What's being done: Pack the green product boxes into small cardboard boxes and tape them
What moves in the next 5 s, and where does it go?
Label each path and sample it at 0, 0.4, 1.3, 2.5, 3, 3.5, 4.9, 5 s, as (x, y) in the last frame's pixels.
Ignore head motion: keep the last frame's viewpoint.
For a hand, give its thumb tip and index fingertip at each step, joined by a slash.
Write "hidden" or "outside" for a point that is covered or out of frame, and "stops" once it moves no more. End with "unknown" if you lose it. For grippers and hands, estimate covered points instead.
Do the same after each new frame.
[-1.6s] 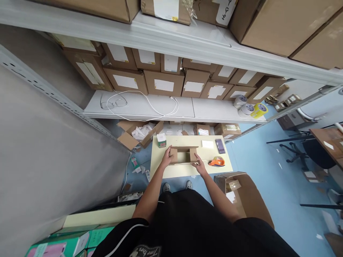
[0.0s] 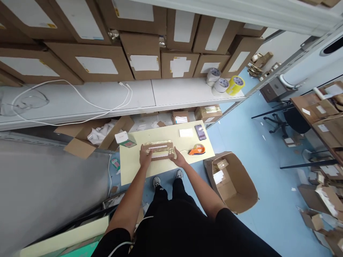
orange and blue tape dispenser: (197, 150) (195, 150) (198, 148) (176, 152) (172, 154) (170, 155) (164, 156) (163, 156)
right hand: (171, 157)/(175, 145) (201, 151)/(198, 145) (199, 153)/(200, 146) (176, 156)/(174, 151) (173, 159)/(171, 152) (171, 159)/(169, 151) (165, 159)/(164, 153) (165, 159)/(163, 154)

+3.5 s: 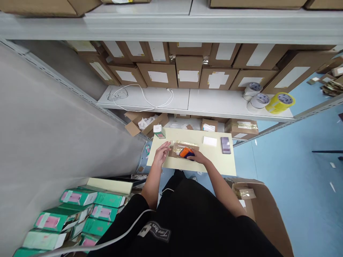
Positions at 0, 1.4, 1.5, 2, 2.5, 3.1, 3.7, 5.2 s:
small cardboard box: (182, 149) (185, 148) (185, 149) (186, 150) (188, 150) (188, 149) (188, 149) (188, 145)
orange and blue tape dispenser: (186, 153) (183, 152) (182, 152) (191, 152) (217, 158) (213, 156) stops
right hand: (187, 157)/(187, 151) (182, 156)/(183, 151) (182, 156)/(182, 151) (192, 154)/(196, 152) (213, 158)/(219, 158) (201, 153)/(202, 151) unknown

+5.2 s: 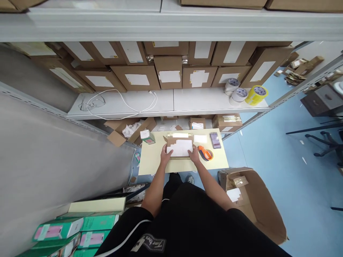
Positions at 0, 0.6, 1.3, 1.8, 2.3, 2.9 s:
small cardboard box: (180, 146) (179, 145) (180, 146) (179, 144) (170, 144) (174, 177)
left hand: (173, 149)/(167, 144) (173, 156)/(168, 149) (176, 157)/(174, 149) (174, 152)/(175, 152) (166, 156)/(167, 154) (169, 192)/(171, 189)
right hand: (188, 149)/(191, 146) (188, 155)/(194, 143) (189, 151)/(186, 147) (186, 150)/(184, 142) (181, 144)/(179, 134) (177, 162)/(179, 165)

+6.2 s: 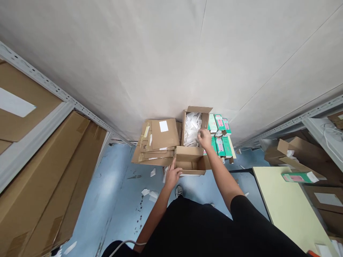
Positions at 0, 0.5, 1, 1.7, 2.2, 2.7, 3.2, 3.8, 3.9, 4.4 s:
small cardboard box: (190, 161) (193, 163) (205, 164) (302, 190) outside outside (336, 205) (336, 205) (336, 205) (327, 208)
green product box: (300, 178) (300, 178) (300, 178) (300, 178) (300, 178) (300, 178) (296, 169) (297, 168) (302, 179) (301, 210)
wad of white packing paper: hidden (194, 138) (228, 148) outside outside outside outside outside outside hidden
left hand: (180, 173)/(183, 171) (182, 174)/(185, 172) (192, 174)/(193, 172) (259, 187)/(260, 186) (297, 205)/(299, 206) (290, 198)/(293, 199) (304, 167)/(302, 163) (304, 158)/(299, 153) (307, 166)/(301, 160) (304, 201)/(305, 192)
right hand: (199, 134)/(199, 128) (193, 136)/(191, 135) (212, 147)/(206, 145) (283, 194)/(283, 185) (339, 236)/(341, 229) (328, 209)/(330, 206) (316, 173)/(311, 173) (326, 184)/(319, 184) (332, 192)/(328, 194) (337, 229)/outside

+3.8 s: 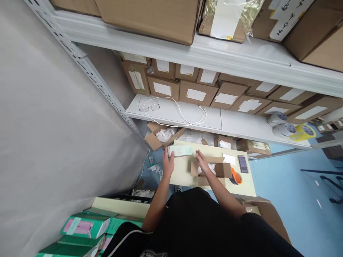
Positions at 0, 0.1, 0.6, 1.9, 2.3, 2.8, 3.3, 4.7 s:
small cardboard box: (211, 171) (211, 171) (212, 169) (231, 206) outside outside outside outside
green product box: (181, 151) (190, 155) (211, 168) (216, 202) (194, 237) outside outside outside
left hand: (172, 152)/(167, 146) (179, 157)/(174, 151) (206, 170)/(200, 160) unknown
right hand: (196, 153)/(195, 148) (203, 156)/(203, 150) (225, 169)/(229, 162) (237, 200)/(235, 185) (217, 231)/(210, 211) outside outside outside

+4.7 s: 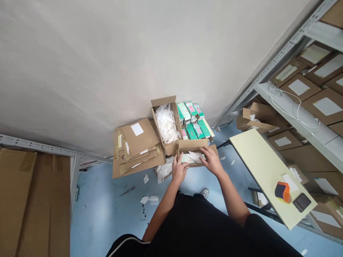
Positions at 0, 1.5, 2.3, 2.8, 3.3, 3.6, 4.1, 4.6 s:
small cardboard box: (193, 153) (276, 158) (268, 155) (269, 155) (273, 153) (273, 153) (271, 152) (266, 154)
green product box: (192, 159) (271, 159) (266, 153) (268, 155) (272, 155) (273, 155) (270, 152) hidden
wad of white packing paper: (195, 156) (277, 161) (269, 155) (271, 156) (274, 155) (275, 156) hidden hidden
left hand: (187, 167)/(189, 166) (258, 158)/(258, 159) (256, 147)/(260, 145) (256, 151)/(262, 148) (264, 150)/(265, 144) (262, 150)/(260, 150) (265, 149)/(267, 140) (260, 155)/(265, 153)
right hand: (201, 157)/(199, 148) (297, 173)/(302, 170) (278, 168)/(286, 167) (281, 170)/(291, 174) unknown

